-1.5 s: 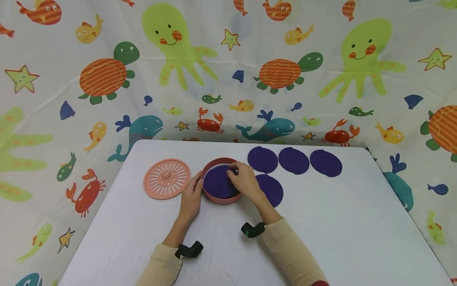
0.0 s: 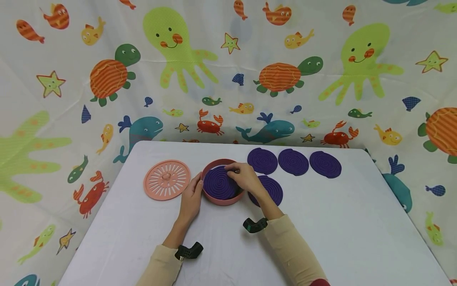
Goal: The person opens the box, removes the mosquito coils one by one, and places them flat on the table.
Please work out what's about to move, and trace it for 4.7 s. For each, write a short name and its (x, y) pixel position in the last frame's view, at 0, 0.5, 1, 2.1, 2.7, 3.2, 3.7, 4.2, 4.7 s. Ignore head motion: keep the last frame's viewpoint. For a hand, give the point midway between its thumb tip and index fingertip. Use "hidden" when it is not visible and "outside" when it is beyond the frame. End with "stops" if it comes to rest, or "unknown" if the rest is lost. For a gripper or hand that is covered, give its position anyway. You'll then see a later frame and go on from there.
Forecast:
purple spiral mosquito coil: (221, 183) (222, 183) (223, 183) (229, 179) (237, 176) (245, 174) (255, 173) (265, 172) (276, 173)
right hand: (222, 171) (223, 173) (226, 173) (236, 170) (244, 168) (253, 167) (263, 166) (273, 166) (286, 166)

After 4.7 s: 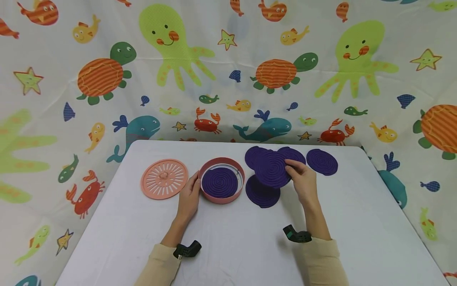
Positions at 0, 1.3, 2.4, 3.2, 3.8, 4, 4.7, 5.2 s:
purple spiral mosquito coil: (273, 170) (296, 174) (297, 185) (298, 188) stops
right hand: (283, 164) (308, 171) (306, 180) (307, 184) stops

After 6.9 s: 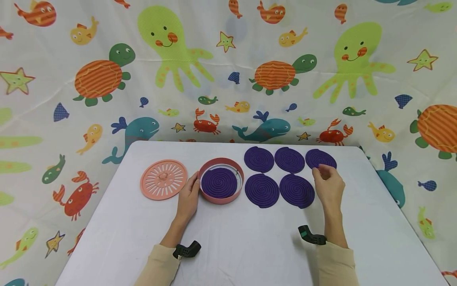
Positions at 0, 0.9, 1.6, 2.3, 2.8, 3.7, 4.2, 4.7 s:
right hand: (316, 167) (298, 160) (280, 159) (263, 161) (251, 162) (232, 166) (226, 168) (221, 169)

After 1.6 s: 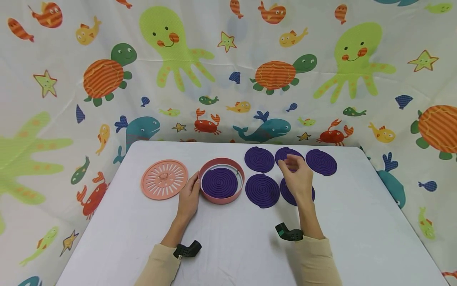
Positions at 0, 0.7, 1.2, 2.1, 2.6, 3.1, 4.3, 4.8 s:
right hand: (281, 159) (263, 160) (251, 162) (233, 166) (226, 167) (222, 169) (217, 173) (217, 172)

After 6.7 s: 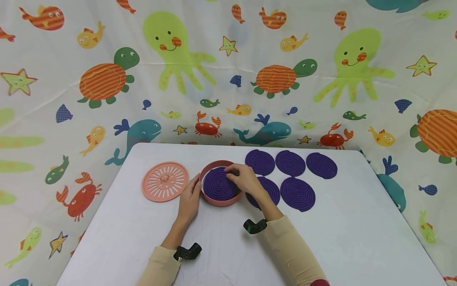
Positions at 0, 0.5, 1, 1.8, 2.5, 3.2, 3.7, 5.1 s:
purple spiral mosquito coil: (221, 184) (221, 184) (221, 183) (222, 184) (224, 183) (227, 181) (233, 180) (250, 179)
right hand: (222, 173) (222, 175) (222, 176) (223, 176) (226, 175) (231, 174) (238, 173) (257, 173)

